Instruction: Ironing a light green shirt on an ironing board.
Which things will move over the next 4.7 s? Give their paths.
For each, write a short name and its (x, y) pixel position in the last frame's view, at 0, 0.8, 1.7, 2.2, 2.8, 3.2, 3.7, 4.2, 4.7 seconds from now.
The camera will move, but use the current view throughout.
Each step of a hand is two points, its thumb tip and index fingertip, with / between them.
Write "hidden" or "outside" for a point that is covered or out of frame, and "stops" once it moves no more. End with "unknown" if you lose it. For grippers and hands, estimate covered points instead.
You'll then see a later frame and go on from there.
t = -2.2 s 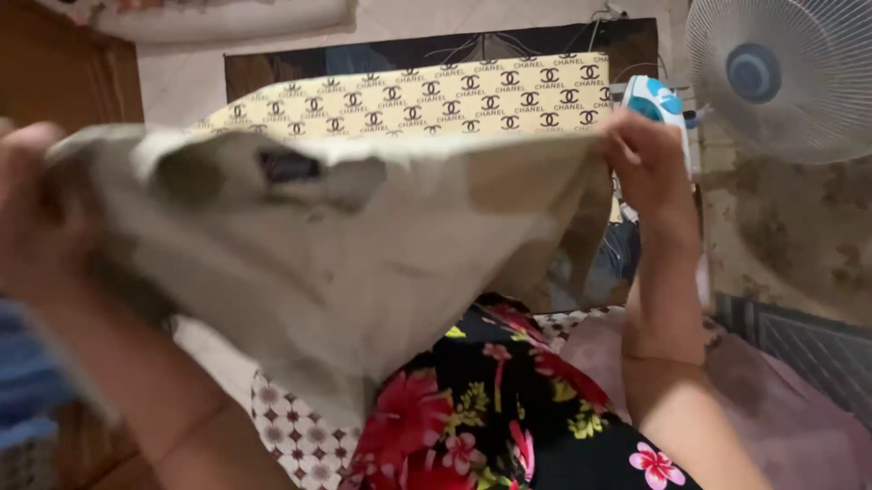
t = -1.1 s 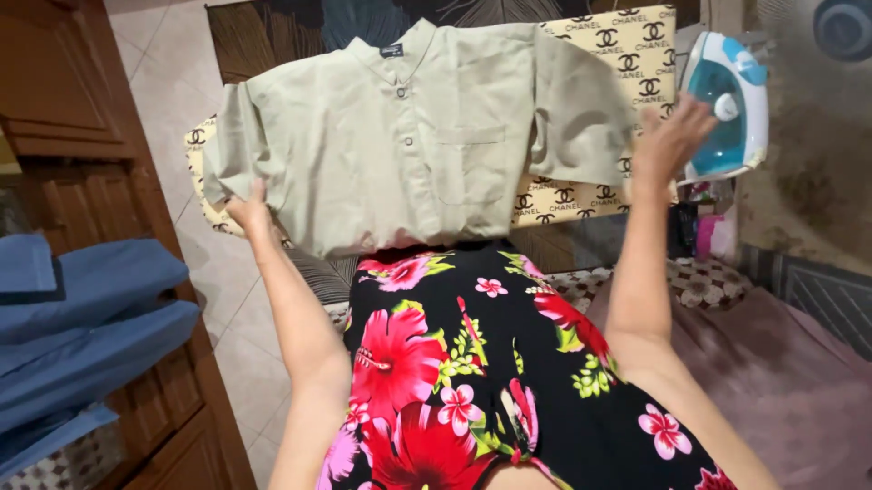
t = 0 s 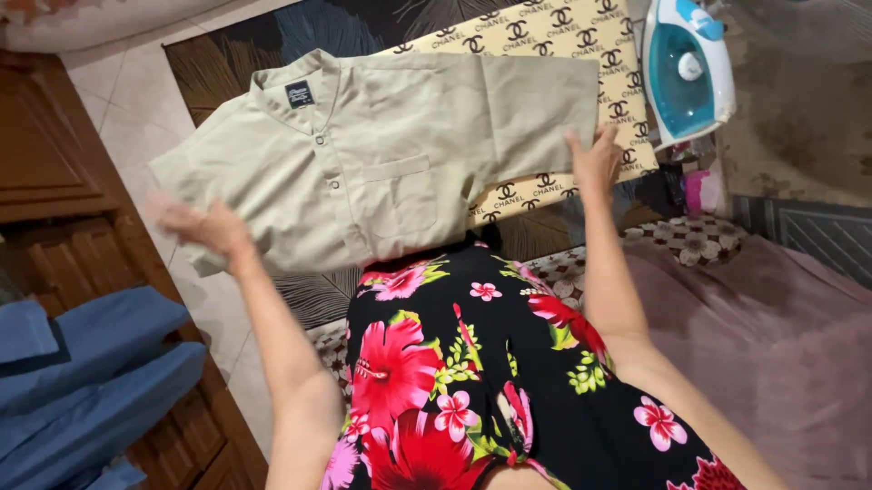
light green shirt: (368, 161) (355, 119) (350, 138) (359, 152) (354, 143) (377, 125) (380, 128) (373, 139) (353, 149)
left hand: (219, 192)/(157, 201) (308, 23)/(317, 9) (349, 215)/(335, 218) (344, 226)/(331, 227) (347, 145)/(328, 125) (362, 45)/(357, 31) (364, 31)/(365, 30) (406, 73)/(425, 55) (439, 91)/(432, 56)
right hand: (566, 133)/(594, 130) (559, 50)/(575, 50) (451, 187)/(457, 186) (476, 184)/(477, 188) (543, 129)/(580, 115) (578, 89)/(595, 76) (576, 49)/(587, 30) (453, 97)/(457, 68) (530, 144)/(555, 142)

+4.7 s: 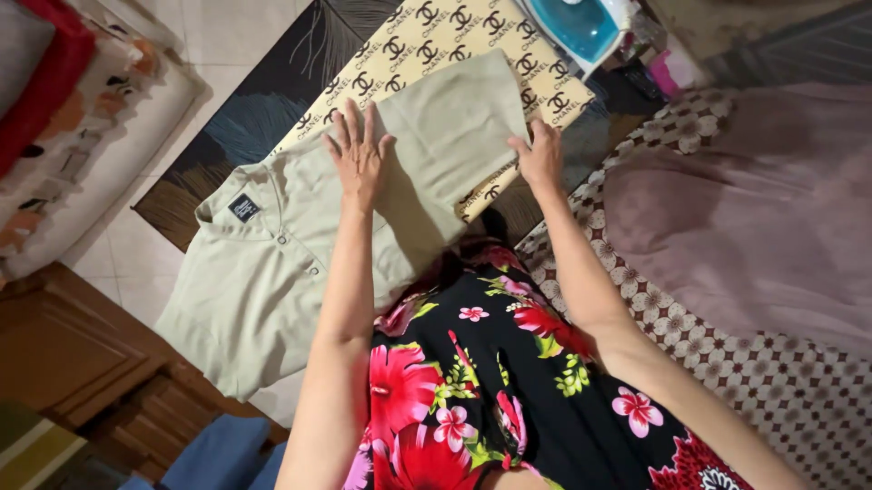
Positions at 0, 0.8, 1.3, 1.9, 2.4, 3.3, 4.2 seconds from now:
light green shirt: (341, 225) (274, 270) (274, 270) (274, 270) (274, 270) (298, 230) (302, 218)
dark spray bottle with black trigger: hidden outside (548, 19) (733, 122) (484, 266) (405, 195) (513, 222)
left hand: (394, 135)/(372, 104) (455, 161)/(424, 122) (432, 191)/(397, 168) (479, 228)/(461, 180) (504, 289)/(498, 243) (325, 288)/(300, 291) (328, 295)/(322, 301)
right hand: (508, 137)/(532, 125) (588, 13)/outside (559, 8)/outside (784, 69)/(831, 71) (478, 248)/(476, 227) (363, 179)/(390, 176) (475, 216)/(495, 200)

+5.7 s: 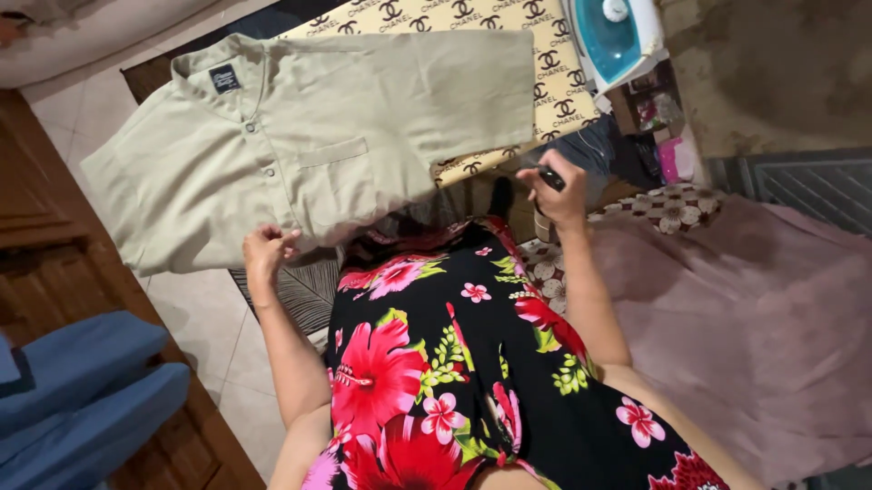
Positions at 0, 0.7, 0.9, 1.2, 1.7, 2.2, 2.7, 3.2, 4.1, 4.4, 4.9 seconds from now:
blue and white steam iron: (616, 27) (616, 27) (616, 27) (616, 27) (580, 20) (570, 112) (393, 124) (400, 113) (460, 92) (494, 115) (388, 79)
dark spray bottle with black trigger: (548, 200) (712, 3) outside outside stops
left hand: (297, 234)/(285, 240) (333, 206)/(306, 189) (374, 201)/(332, 173) (373, 213)/(334, 182) (370, 205)/(333, 181) (341, 185)/(328, 157) (348, 176)/(336, 149) stops
right hand: (514, 172)/(535, 176) outside outside outside (579, 26)/(600, 13) (578, 127)/(620, 80) (406, 120)/(412, 82) (419, 110)/(417, 66) (464, 84)/(486, 46) (505, 106)/(526, 78) (397, 73)/(399, 28)

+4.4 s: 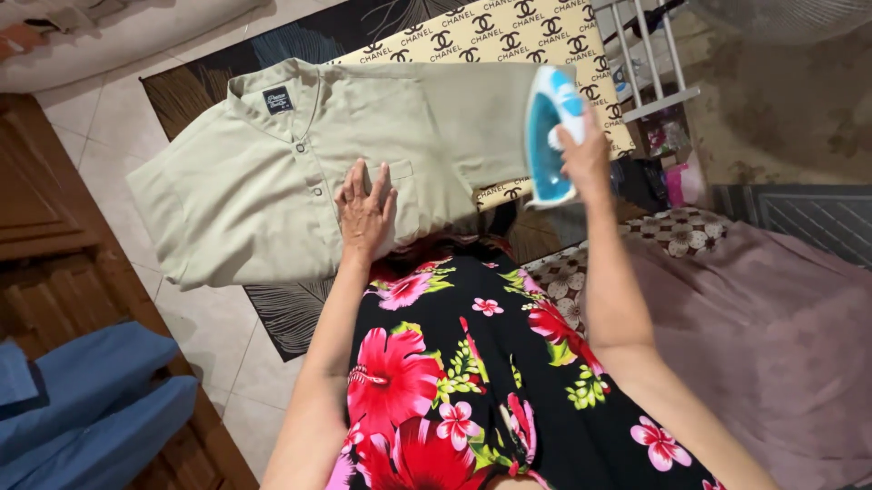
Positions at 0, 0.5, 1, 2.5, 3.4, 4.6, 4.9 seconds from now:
light green shirt: (347, 163) (347, 163) (347, 163) (347, 163) (364, 171) stops
blue and white steam iron: (555, 136) (455, 98) (578, 119) (387, 119) (396, 158) (400, 143) (428, 173)
left hand: (397, 188)/(388, 164) (395, 190)/(385, 164) (395, 192)/(386, 168) (401, 197)/(361, 174) (357, 196)/(338, 201) (347, 195)/(344, 200) (344, 190)/(342, 200)
right hand: (558, 126)/(579, 98) (455, 91)/(461, 48) (574, 111)/(594, 78) (384, 121)/(364, 83) (394, 164)/(364, 138) (404, 148)/(377, 119) (430, 180)/(408, 150)

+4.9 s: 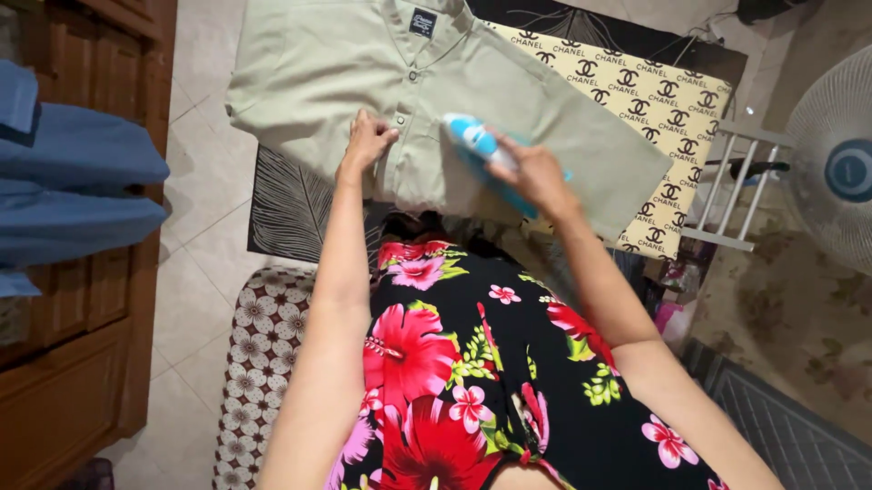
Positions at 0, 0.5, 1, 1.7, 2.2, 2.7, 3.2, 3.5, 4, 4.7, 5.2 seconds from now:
light green shirt: (432, 120) (419, 133) (443, 123) (441, 124) (439, 122) (439, 113) (432, 112) (431, 118) stops
blue and white steam iron: (490, 161) (459, 166) (448, 184) (435, 151) (511, 181) (466, 82) (539, 128) (553, 204) (555, 122) (567, 143) (622, 208)
left hand: (398, 130)/(389, 138) (374, 173)/(366, 172) (388, 174)/(387, 169) (391, 172)/(386, 173) (388, 169)/(382, 170) (387, 165)/(382, 163) (379, 163)/(372, 162) (378, 168)/(373, 170) (377, 171)/(371, 175) (375, 163)/(370, 165) (375, 165)/(369, 167)
right hand: (489, 167)/(488, 129) (461, 169)/(458, 136) (440, 185)/(463, 149) (433, 148)/(457, 127) (508, 172)/(537, 156) (462, 70)/(491, 44) (545, 119)/(569, 91) (553, 200)/(575, 171) (557, 113)/(584, 85) (578, 134)/(605, 107) (630, 202)/(656, 189)

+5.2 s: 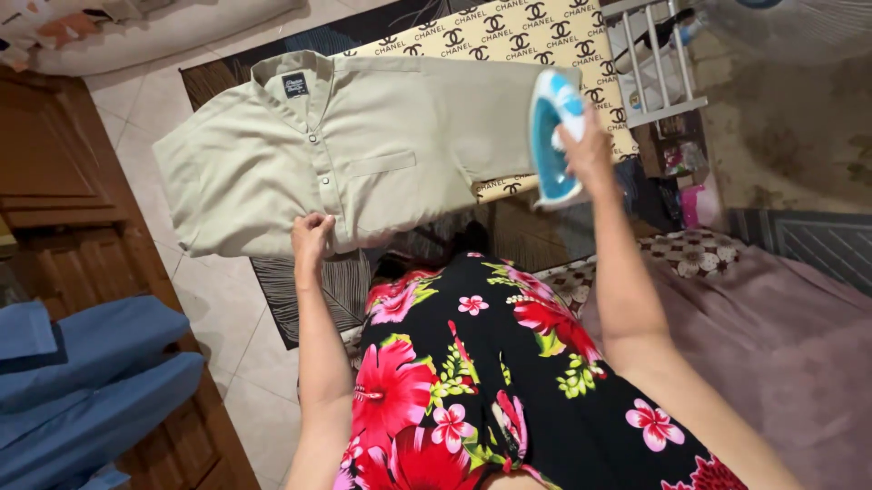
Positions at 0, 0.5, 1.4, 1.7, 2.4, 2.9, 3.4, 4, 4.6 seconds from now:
light green shirt: (358, 152) (357, 150) (357, 157) (358, 156) (360, 159) (359, 156) (367, 149) (371, 145) (388, 131)
blue and white steam iron: (557, 136) (474, 159) (400, 101) (392, 103) (385, 128) (488, 90) (486, 159) (557, 151) (391, 162)
left hand: (332, 218)/(330, 222) (332, 215)/(331, 219) (336, 221)/(333, 224) (337, 222)/(334, 224) (341, 222)/(337, 229) (339, 223)/(335, 228) (345, 216)/(341, 222) (343, 205)/(341, 211) (256, 221)/(223, 238)
right hand: (559, 128)/(577, 102) (473, 158)/(478, 123) (397, 96)/(383, 55) (388, 98)/(376, 57) (388, 134)/(366, 100) (490, 86)/(493, 46) (486, 159)/(492, 125) (554, 144)/(574, 120) (387, 162)/(394, 122)

